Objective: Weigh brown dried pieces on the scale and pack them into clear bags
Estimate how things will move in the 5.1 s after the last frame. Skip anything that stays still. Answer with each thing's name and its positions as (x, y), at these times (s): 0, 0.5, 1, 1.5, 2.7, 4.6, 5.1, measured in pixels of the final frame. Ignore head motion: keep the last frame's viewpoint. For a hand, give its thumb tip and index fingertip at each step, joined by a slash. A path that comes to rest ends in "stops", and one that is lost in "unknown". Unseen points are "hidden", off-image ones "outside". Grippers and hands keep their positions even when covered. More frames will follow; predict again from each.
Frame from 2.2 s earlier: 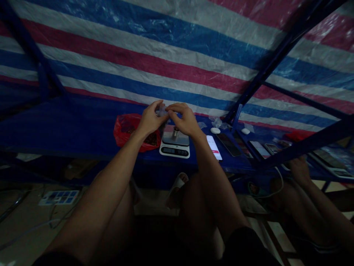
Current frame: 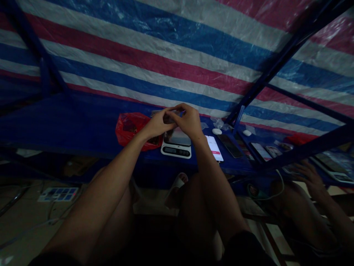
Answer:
small metal cup: (178, 122) (179, 116) (176, 132) hidden hidden hidden (177, 133)
small clear plastic bag: (169, 118) (171, 117) (169, 119) (172, 125) (172, 124) (178, 118) (178, 118)
left hand: (178, 126)/(178, 110) (177, 125)/(175, 109) (178, 123)/(172, 113) (178, 117)/(175, 112) (176, 115)/(173, 118) (138, 129)/(140, 125) (146, 144)/(147, 139)
right hand: (168, 113)/(172, 111) (178, 119)/(177, 110) (178, 133)/(175, 125) (175, 119)/(176, 122) (172, 116)/(173, 119) (148, 142)/(146, 137) (152, 140)/(148, 138)

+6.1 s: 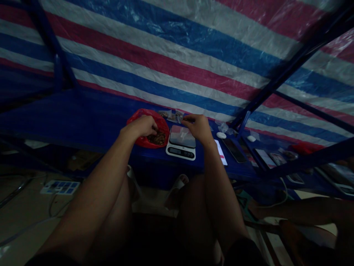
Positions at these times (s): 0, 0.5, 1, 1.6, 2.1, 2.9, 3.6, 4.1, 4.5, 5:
left hand: (154, 133)/(159, 134) (152, 133)/(160, 134) (152, 134)/(159, 134) (154, 141)/(156, 139) unknown
right hand: (181, 122)/(179, 120) (184, 128)/(181, 124) (183, 124)/(178, 123) (159, 140)/(159, 139) (160, 135)/(158, 135) (162, 135)/(156, 136) (177, 124)/(174, 122) (185, 128)/(181, 126) (185, 127)/(182, 127) (193, 120)/(190, 121)

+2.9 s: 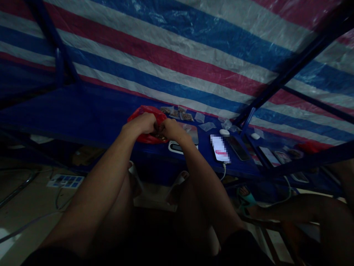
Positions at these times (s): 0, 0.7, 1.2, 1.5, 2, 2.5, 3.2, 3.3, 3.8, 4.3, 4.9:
small metal cup: (185, 131) (185, 131) (185, 131) (185, 131) (185, 131) (185, 131) (185, 131) (185, 131) (185, 131) (174, 134) (184, 131)
left hand: (155, 132)/(158, 131) (155, 129)/(160, 131) (170, 126)/(174, 125) (179, 123)/(184, 121) (188, 125)/(193, 126) (189, 126)/(193, 122) (188, 125)/(193, 124) (188, 124)/(193, 124) (174, 120)/(182, 120) (160, 143)/(161, 142) (160, 125)/(162, 129)
right hand: (165, 132)/(159, 133) (180, 120)/(176, 118) (188, 124)/(184, 122) (188, 124)/(184, 124) (196, 117)/(193, 117) (196, 116)/(193, 118) (194, 114)/(192, 115) (193, 115)/(190, 116) (183, 117)/(181, 119) (172, 137)/(170, 136) (185, 121)/(182, 121)

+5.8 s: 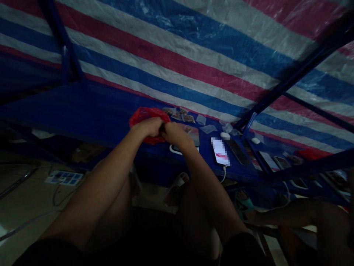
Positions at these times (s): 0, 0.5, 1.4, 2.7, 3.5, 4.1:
left hand: (160, 135)/(163, 133) (156, 131)/(158, 129) (157, 131)/(158, 130) (157, 128)/(163, 129) (158, 128)/(164, 129) (162, 127)/(167, 127)
right hand: (164, 131)/(162, 132) (163, 128)/(161, 128) (171, 122)/(166, 122) (193, 127)/(187, 125) (192, 127)/(186, 124) (194, 137)/(191, 140)

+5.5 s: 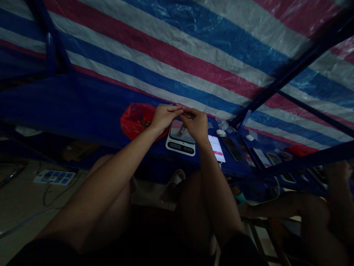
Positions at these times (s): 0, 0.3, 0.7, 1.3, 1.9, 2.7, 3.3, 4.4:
left hand: (185, 111)/(184, 107) (187, 117)/(189, 113) (188, 123)/(192, 121) (187, 123)/(192, 121) (187, 122)/(192, 120) (183, 126)/(192, 122) (181, 122)/(191, 121) (150, 129)/(153, 128)
right hand: (179, 115)/(179, 111) (185, 119)/(184, 116) (189, 124)/(187, 123) (190, 126)/(186, 125) (190, 126)/(187, 125) (191, 125)/(188, 126) (190, 125)/(188, 126) (192, 121)/(191, 124)

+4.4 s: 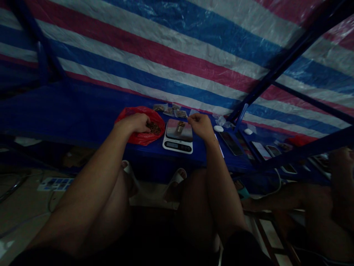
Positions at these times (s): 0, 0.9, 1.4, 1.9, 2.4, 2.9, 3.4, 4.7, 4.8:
left hand: (147, 130)/(149, 128) (155, 123)/(157, 124) (185, 118)/(186, 117) (182, 118)/(184, 117) (181, 121)/(185, 122) (169, 125)/(171, 126) (174, 118)/(174, 120) (167, 109)/(169, 111) (167, 109)/(169, 110)
right hand: (188, 119)/(187, 122) (187, 118)/(185, 122) (186, 116)/(184, 120) (187, 118)/(184, 121) (185, 120)/(182, 123) (183, 124)/(183, 126) (185, 123)/(183, 124) (195, 121)/(192, 117) (200, 117)/(198, 112)

